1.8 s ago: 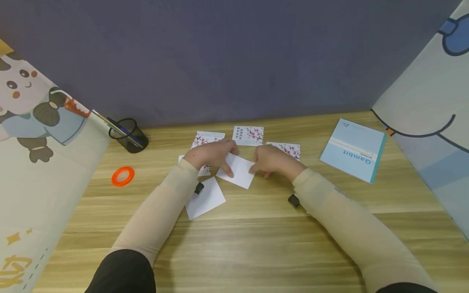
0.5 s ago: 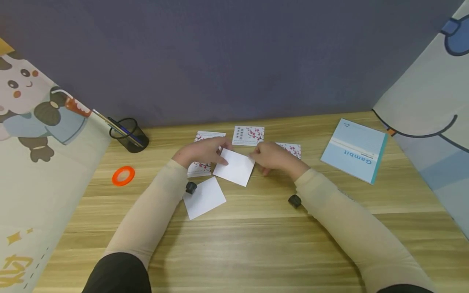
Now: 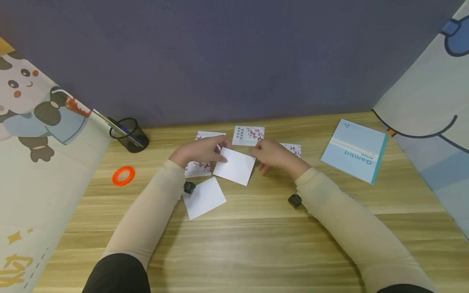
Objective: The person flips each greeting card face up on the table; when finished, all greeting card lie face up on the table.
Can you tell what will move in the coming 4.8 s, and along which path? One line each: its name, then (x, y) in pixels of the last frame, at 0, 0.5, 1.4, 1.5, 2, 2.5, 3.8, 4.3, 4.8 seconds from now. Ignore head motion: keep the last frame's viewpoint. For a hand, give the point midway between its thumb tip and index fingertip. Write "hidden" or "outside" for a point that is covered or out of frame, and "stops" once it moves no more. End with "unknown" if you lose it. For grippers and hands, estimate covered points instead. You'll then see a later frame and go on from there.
white greeting card with plum blossom print: (234, 166) (236, 165) (238, 152) (238, 150) (237, 143) (240, 136) (242, 141) (242, 143) (241, 148)
left hand: (229, 155) (230, 153) (231, 141) (230, 139) (230, 134) (230, 132) (228, 147) (226, 153) (227, 159)
right hand: (254, 154) (253, 150) (255, 145) (255, 143) (256, 134) (260, 129) (259, 139) (258, 143) (257, 146)

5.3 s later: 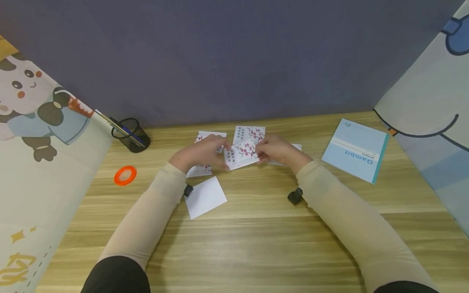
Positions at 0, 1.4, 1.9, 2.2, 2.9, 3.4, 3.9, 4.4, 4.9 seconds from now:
left hand: (231, 160) (234, 163) (222, 174) (214, 181) (211, 195) (212, 194) (213, 192) stops
right hand: (258, 153) (255, 155) (242, 163) (234, 169) (222, 180) stops

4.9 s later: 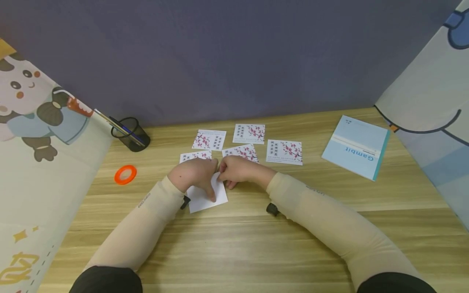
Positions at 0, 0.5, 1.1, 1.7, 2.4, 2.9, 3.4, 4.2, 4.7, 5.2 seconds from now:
white greeting card with plum blossom print: (207, 192) (208, 190) (216, 181) (223, 171) (226, 160) (227, 157) (228, 152) (228, 134) (227, 126) (228, 126)
left hand: (215, 188) (216, 185) (212, 174) (213, 156) (212, 158) (212, 155) (213, 147) (213, 134) (209, 132) (209, 135)
right hand: (221, 178) (220, 177) (230, 168) (238, 159) (243, 148) (243, 146) (245, 141) (249, 122) (253, 122) (250, 125)

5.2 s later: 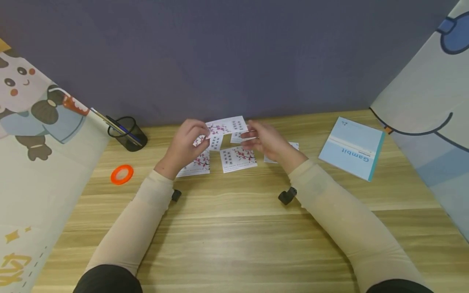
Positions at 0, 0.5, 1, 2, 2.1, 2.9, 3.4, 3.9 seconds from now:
white greeting card with plum blossom print: (226, 126) (227, 131) (228, 133) (228, 134) (226, 138) (218, 176) (216, 186) (213, 188)
left hand: (208, 135) (210, 141) (210, 141) (201, 123) (200, 122) (215, 165) (211, 175) (208, 177)
right hand: (249, 125) (245, 126) (245, 129) (247, 129) (245, 133) (234, 166) (230, 172) (227, 174)

